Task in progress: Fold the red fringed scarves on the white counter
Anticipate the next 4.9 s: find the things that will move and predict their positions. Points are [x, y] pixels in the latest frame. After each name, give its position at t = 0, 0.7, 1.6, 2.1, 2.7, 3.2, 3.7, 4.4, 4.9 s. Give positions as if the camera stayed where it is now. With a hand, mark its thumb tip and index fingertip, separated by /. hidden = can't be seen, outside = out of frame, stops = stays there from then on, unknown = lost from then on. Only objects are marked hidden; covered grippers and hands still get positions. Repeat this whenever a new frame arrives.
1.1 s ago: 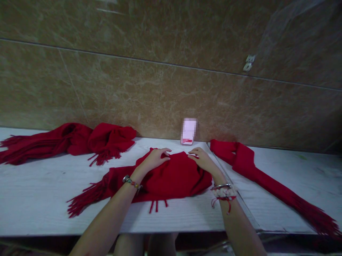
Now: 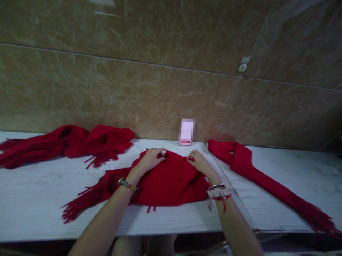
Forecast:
red fringed scarf: [165, 181] [169, 182] [170, 172] [172, 181] [173, 181] [172, 181] [171, 172] [172, 183] [172, 174]
left hand: [164, 158]/[168, 152] [163, 149]/[164, 148] [141, 135]/[140, 134] [162, 152]/[162, 144] [151, 149]/[151, 146] [150, 147]/[151, 144] [141, 136]/[143, 137] [160, 153]/[162, 150] [138, 136]/[140, 137]
right hand: [188, 160]/[186, 162] [190, 151]/[190, 153] [203, 142]/[200, 146] [189, 151]/[189, 152] [187, 160]/[188, 160] [189, 158]/[189, 159] [202, 143]/[199, 145] [183, 157]/[183, 156] [206, 142]/[202, 147]

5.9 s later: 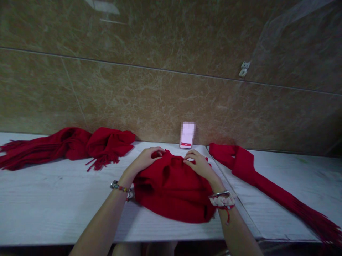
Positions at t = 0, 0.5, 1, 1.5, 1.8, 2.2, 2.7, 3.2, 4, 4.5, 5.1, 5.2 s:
red fringed scarf: [173, 188] [172, 185] [173, 185] [172, 186] [172, 184] [172, 184] [174, 183] [173, 185] [174, 185] [174, 187] [174, 180] [173, 180]
left hand: [163, 158]/[165, 154] [145, 140]/[146, 138] [140, 135]/[145, 135] [160, 153]/[162, 147] [153, 145]/[154, 140] [152, 145]/[154, 142] [148, 141]/[148, 138] [150, 145]/[153, 153] [157, 148]/[159, 144] [161, 154]/[162, 149] [147, 142]/[148, 138] [144, 141]/[145, 135]
right hand: [184, 160]/[183, 162] [194, 150]/[192, 152] [204, 147]/[202, 155] [188, 159]/[185, 161] [189, 157]/[187, 159] [192, 155]/[190, 157] [202, 148]/[201, 155] [192, 154]/[190, 154] [201, 150]/[199, 153] [195, 152]/[195, 147] [203, 147]/[202, 148] [202, 148]/[202, 149]

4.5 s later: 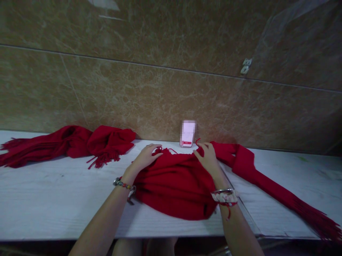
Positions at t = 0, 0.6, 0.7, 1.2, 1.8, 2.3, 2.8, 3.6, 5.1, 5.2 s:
red fringed scarf: [174, 185] [174, 178] [173, 178] [173, 185] [171, 184] [165, 184] [147, 189] stops
left hand: [161, 152]/[162, 147] [147, 140]/[149, 136] [144, 139]/[145, 133] [160, 156]/[164, 151] [169, 163]/[171, 154] [160, 167]/[166, 161] [148, 166]/[149, 161] [144, 171]/[151, 162] [123, 165]/[119, 154] [124, 163]/[119, 153]
right hand: [195, 151]/[195, 145] [203, 145]/[203, 147] [203, 146]/[202, 147] [186, 163]/[184, 159] [181, 166]/[180, 159] [174, 168]/[177, 163] [166, 174]/[165, 166] [175, 155]/[174, 158] unknown

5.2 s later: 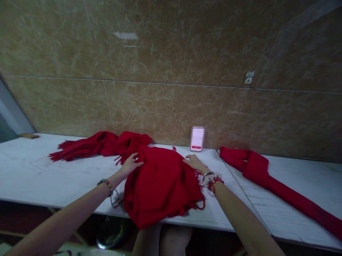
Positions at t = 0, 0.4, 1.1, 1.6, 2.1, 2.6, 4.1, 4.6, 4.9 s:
red fringed scarf: [160, 185] [162, 183] [152, 181] [152, 179] [146, 183] [146, 179] [144, 176] stops
left hand: [144, 162]/[140, 153] [141, 159]/[136, 149] [144, 165]/[147, 155] [160, 163]/[164, 155] [170, 157]/[172, 155] [169, 149]/[171, 150] [190, 175]/[190, 166] [187, 173]/[191, 167] [190, 175]/[191, 168]
right hand: [185, 161]/[185, 160] [201, 154]/[199, 156] [184, 167]/[182, 164] [201, 153]/[198, 150] [193, 164]/[192, 160] [193, 162]/[193, 159] [199, 173]/[199, 170] [194, 172]/[193, 168] [191, 171]/[190, 168]

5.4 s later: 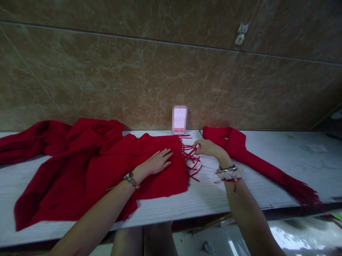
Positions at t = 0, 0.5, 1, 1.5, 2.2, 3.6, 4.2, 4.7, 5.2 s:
right hand: [196, 153]/[193, 150] [182, 175]/[180, 169] [196, 167]/[191, 165] unknown

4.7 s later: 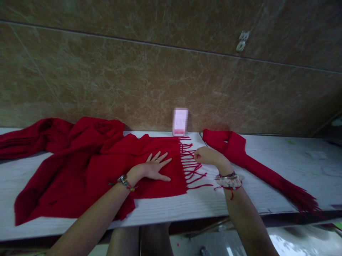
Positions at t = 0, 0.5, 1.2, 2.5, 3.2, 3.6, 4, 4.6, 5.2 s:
red fringed scarf: [111, 174] [110, 174] [110, 175] [110, 176] [114, 176] [112, 174] [118, 178] [114, 175] [113, 174]
right hand: [197, 160]/[195, 162] [206, 166]/[204, 165] [197, 151]/[194, 151] [194, 145]/[188, 139] [189, 144]/[183, 141] [177, 145]/[175, 138] [174, 152]/[174, 145] [177, 154]/[178, 148] [184, 146]/[181, 147]

